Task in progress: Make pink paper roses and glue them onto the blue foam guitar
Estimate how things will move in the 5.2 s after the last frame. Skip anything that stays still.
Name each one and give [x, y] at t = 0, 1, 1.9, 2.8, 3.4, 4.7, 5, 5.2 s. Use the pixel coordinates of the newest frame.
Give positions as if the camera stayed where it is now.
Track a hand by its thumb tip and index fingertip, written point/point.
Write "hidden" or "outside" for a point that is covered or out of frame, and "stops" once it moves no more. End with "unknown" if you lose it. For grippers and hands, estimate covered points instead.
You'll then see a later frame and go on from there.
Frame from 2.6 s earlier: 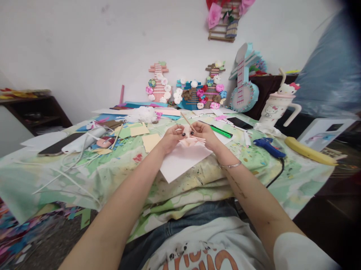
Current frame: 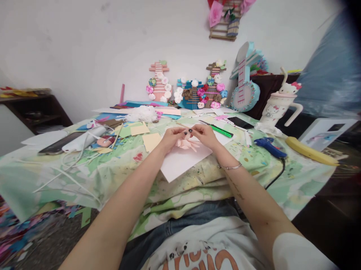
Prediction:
right hand: [190, 131]/[190, 136] [192, 132]/[185, 129] [191, 131]/[191, 134] [190, 131]/[191, 133] [191, 131]/[192, 132] [191, 131]/[191, 134] [191, 131]/[191, 133] [192, 131]/[192, 130]

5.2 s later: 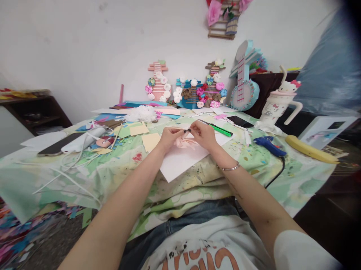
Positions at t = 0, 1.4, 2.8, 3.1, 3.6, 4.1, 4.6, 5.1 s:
pale pink paper flower cutout: [185, 140] [185, 140] [184, 138] [185, 138] [186, 135] [187, 134] stops
right hand: [191, 131]/[191, 130] [188, 128]/[195, 136] [190, 130]/[192, 133] [191, 129]/[194, 133] [190, 129]/[194, 131] [190, 131]/[193, 132] [194, 130]/[188, 126] [195, 129]/[191, 131]

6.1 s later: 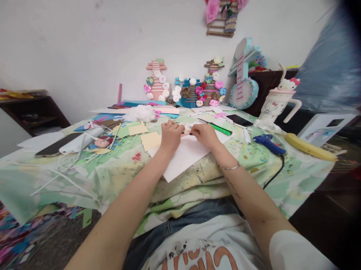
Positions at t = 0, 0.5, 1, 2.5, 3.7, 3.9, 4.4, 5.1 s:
pale pink paper flower cutout: [187, 133] [188, 136] [188, 137] [187, 129] [189, 132] [189, 132] [183, 131] [186, 121]
thin wooden stick: [190, 135] [191, 132] [192, 132] [197, 122] [202, 117] [203, 117] [195, 118] [193, 120]
left hand: [183, 131]/[185, 132] [182, 134]/[186, 134] [185, 134]/[184, 134] [189, 128]/[187, 125] [190, 127]/[189, 130] [189, 126]/[190, 128] [184, 124]/[184, 126] [184, 122]/[186, 125]
right hand: [194, 132]/[193, 133] [194, 128]/[191, 132] [193, 127]/[190, 132] [193, 120]/[192, 123] [192, 124]/[193, 128] [192, 123]/[193, 127] [187, 123]/[188, 126] [189, 120]/[192, 123]

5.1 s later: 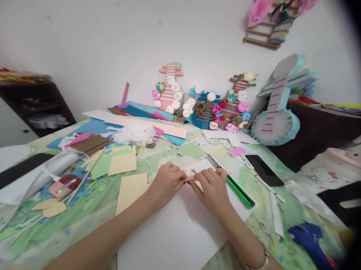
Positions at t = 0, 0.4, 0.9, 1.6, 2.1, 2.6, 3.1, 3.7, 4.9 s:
pale pink paper flower cutout: [188, 178] [191, 179] [194, 183] [189, 185] [186, 186] [187, 185] [188, 183] [192, 182] [195, 182]
right hand: [193, 180]/[196, 182] [195, 179]/[198, 178] [197, 179]/[201, 182] [195, 181]/[201, 188] [197, 180]/[201, 190] [193, 181]/[200, 186] [193, 179]/[201, 184] [194, 182]/[196, 182] [195, 181]/[199, 184]

